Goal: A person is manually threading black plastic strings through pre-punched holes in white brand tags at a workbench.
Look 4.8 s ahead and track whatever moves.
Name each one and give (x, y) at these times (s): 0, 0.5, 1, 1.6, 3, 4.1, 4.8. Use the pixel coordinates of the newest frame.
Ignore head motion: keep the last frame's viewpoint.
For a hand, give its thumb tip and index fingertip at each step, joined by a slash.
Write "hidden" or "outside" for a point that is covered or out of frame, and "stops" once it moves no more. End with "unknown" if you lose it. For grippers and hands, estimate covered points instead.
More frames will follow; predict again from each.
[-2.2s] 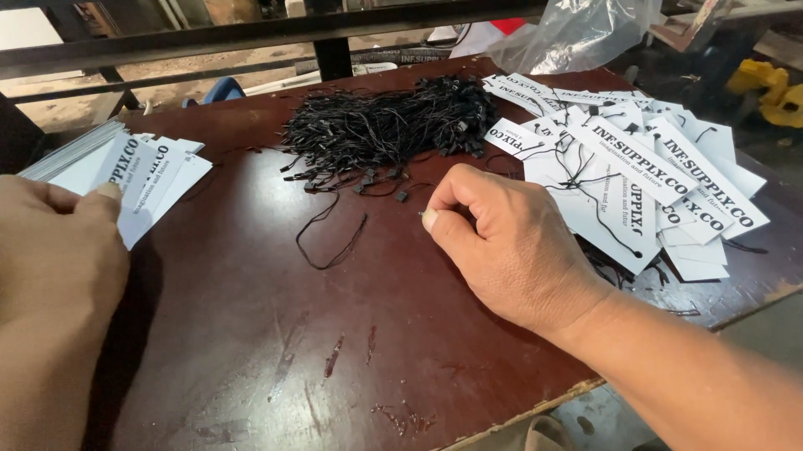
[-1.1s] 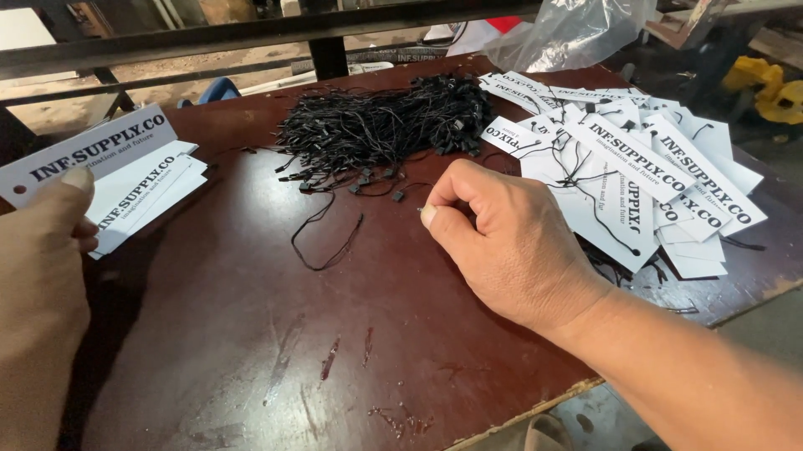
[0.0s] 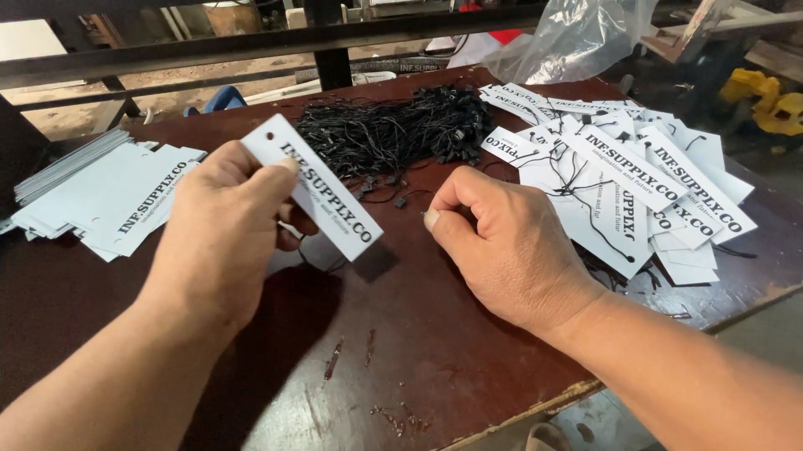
white brand tag: (314, 188) (433, 252) (444, 262) (471, 263) (466, 223) (505, 187) (628, 181)
black plastic string: hidden hidden hidden hidden (392, 179) (466, 190) (588, 147)
left hand: (292, 159)/(302, 171) (428, 225)/(441, 206) (420, 205)/(439, 210) (428, 209)/(427, 221) (315, 167)/(297, 187) (390, 209)/(387, 214) (400, 225)/(412, 217)
right hand: (439, 214)/(447, 232) (459, 195)/(462, 209) (443, 199)/(453, 218) (447, 205)/(440, 221) (472, 181)/(502, 213) (525, 146)/(535, 167) (650, 110)/(651, 91)

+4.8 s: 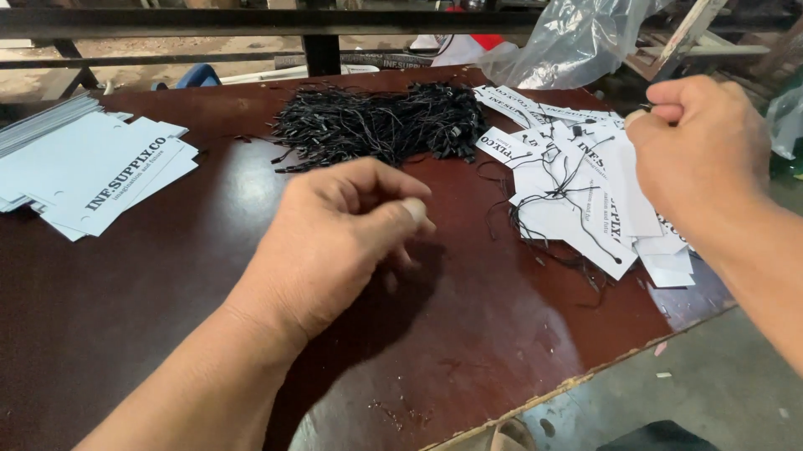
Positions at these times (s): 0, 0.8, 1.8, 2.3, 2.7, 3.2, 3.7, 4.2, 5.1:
black plastic string: hidden (385, 196) (404, 202) (429, 203) (497, 167) (497, 210) (461, 210) (424, 210) (426, 205)
left hand: (417, 214)/(427, 207) (357, 200)/(359, 193) (408, 213)/(400, 199) (405, 214)/(394, 214) (376, 185)/(376, 190) (350, 160)/(356, 163) (437, 208)/(430, 167) (406, 215)/(419, 207) (407, 195)/(407, 210)
right hand: (650, 119)/(650, 102) (463, 197)/(450, 197) (431, 233)/(422, 222) (466, 189)/(486, 219) (535, 151)/(536, 170) (526, 154)/(530, 169) (435, 228)/(455, 239) (443, 206)/(463, 226) (448, 202)/(464, 220)

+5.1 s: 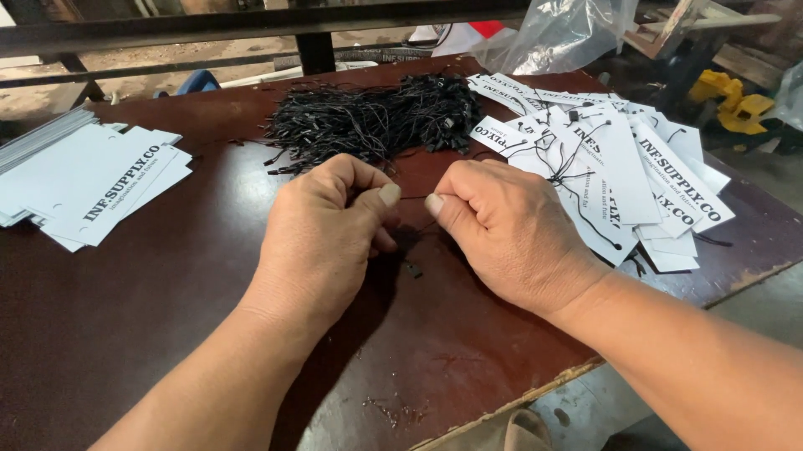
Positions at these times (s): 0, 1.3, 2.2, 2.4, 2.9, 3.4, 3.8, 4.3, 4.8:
white brand tag: (124, 187) (124, 187) (124, 187) (138, 166) (158, 163) (398, 191) (408, 215) (400, 216) (408, 212)
black plastic string: (414, 200) hidden (384, 238) (384, 236) (385, 236) hidden hidden hidden hidden
left hand: (394, 192)/(394, 207) (411, 190)/(392, 229) (154, 163)/(121, 145) (141, 190)/(98, 195) (154, 165)/(140, 157) (381, 208)/(392, 160) (403, 233)/(435, 178) (402, 228)/(420, 185) (389, 182)/(375, 163)
right hand: (437, 197)/(454, 214) (425, 208)/(434, 216) (433, 198)/(443, 217) (433, 197)/(443, 216) (433, 200)/(444, 216) (445, 185)/(451, 200) (457, 176)/(454, 190) (454, 173)/(450, 180) (448, 182)/(453, 198)

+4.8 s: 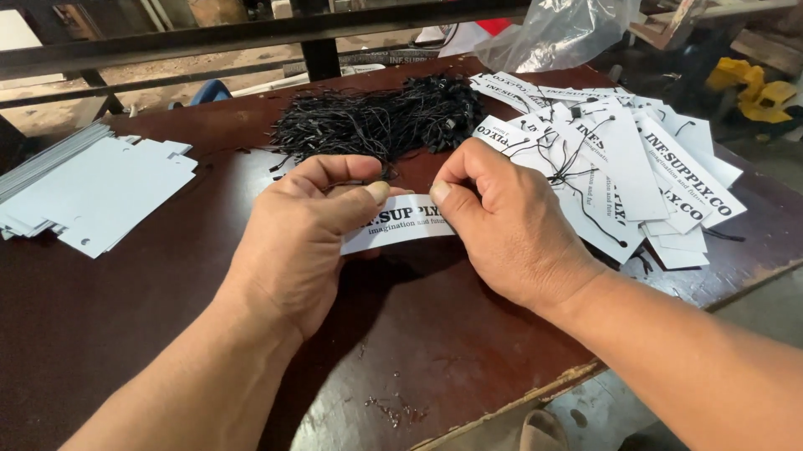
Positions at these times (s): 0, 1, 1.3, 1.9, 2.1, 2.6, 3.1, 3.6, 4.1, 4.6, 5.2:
white brand tag: (401, 219) (420, 250) (426, 255) (440, 259) (435, 260) (447, 258) (454, 275) (454, 231) (464, 216) (455, 219) (441, 211)
black plastic string: hidden (421, 268) (424, 265) (432, 253) (430, 251) (430, 222) (436, 264) (402, 182) (389, 171) (376, 172) (370, 177)
left hand: (385, 189)/(372, 171) (414, 215)/(417, 206) (418, 217)/(429, 206) (418, 210)/(417, 206) (421, 207)/(418, 210) (409, 201)/(408, 219) (410, 201)/(402, 221) (358, 183)/(361, 194) (303, 175)/(290, 177) (284, 166)/(270, 179) (267, 165)/(260, 168)
right hand: (444, 187)/(450, 203) (439, 194)/(444, 206) (443, 197)/(446, 207) (433, 199)/(438, 215) (431, 198)/(434, 214) (437, 193)/(441, 234) (424, 221)/(439, 243) (451, 190)/(468, 216) (467, 179)/(491, 203) (443, 164)/(468, 198) (472, 187)/(445, 175)

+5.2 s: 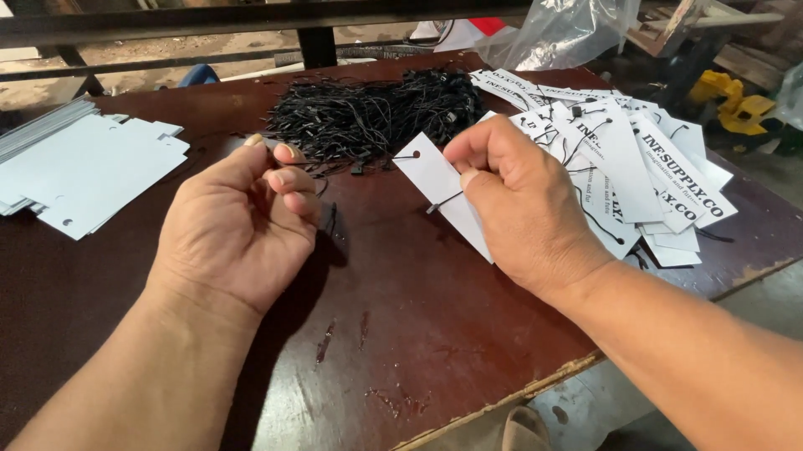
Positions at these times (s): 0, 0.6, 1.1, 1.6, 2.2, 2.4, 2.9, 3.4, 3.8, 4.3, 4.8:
white brand tag: (448, 200) (447, 199) (455, 180) (474, 154) (471, 146) (484, 118) (582, 71) (626, 133) (614, 126) stops
black plastic string: (376, 163) (377, 174) (394, 157) (423, 124) (435, 116) (465, 84) (572, 49) (591, 82) (605, 107) stops
black plastic string: (333, 219) (333, 219) (333, 219) (333, 219) (333, 219) (333, 219) (333, 219) (333, 219) (333, 219) (321, 190) (335, 226)
left hand: (267, 148)/(260, 150) (296, 151)/(290, 162) (303, 152)/(296, 158) (295, 146)/(276, 164) (296, 151)/(337, 152) (317, 155)/(349, 153) (357, 189)/(430, 177) (269, 149)/(264, 136) (267, 149)/(253, 138) (295, 177)/(295, 168) (287, 179)/(285, 193)
right hand: (477, 178)/(450, 165) (480, 199)/(447, 180) (482, 151)/(477, 161) (509, 175)/(483, 162) (491, 171)/(483, 151) (487, 166)/(490, 129) (563, 121)/(587, 78) (616, 140)/(639, 108) (505, 163)/(482, 154) (429, 206)/(413, 199) (433, 208)/(420, 205)

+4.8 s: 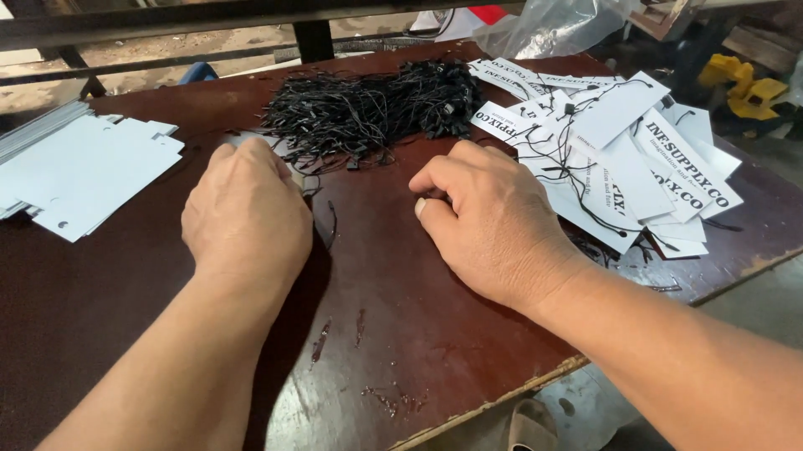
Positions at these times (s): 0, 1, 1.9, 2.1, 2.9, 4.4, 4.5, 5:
black plastic string: (330, 219) hidden (398, 144) (400, 205) hidden (412, 180) stops
white brand tag: (108, 192) (108, 192) (108, 192) (108, 192) (108, 192) (109, 175) (106, 175) (69, 152)
left hand: (283, 174)/(282, 187) (401, 195)/(385, 187) (292, 151)/(298, 165) (326, 171)/(344, 167) (404, 187)/(397, 179) (121, 198)/(57, 219) (119, 203)/(71, 240) (54, 167)/(49, 202)
right hand: (431, 200)/(418, 197) (398, 214)/(404, 216) (495, 118)/(476, 140) (464, 153)/(451, 127) (411, 207)/(407, 205) (439, 184)/(437, 201) stops

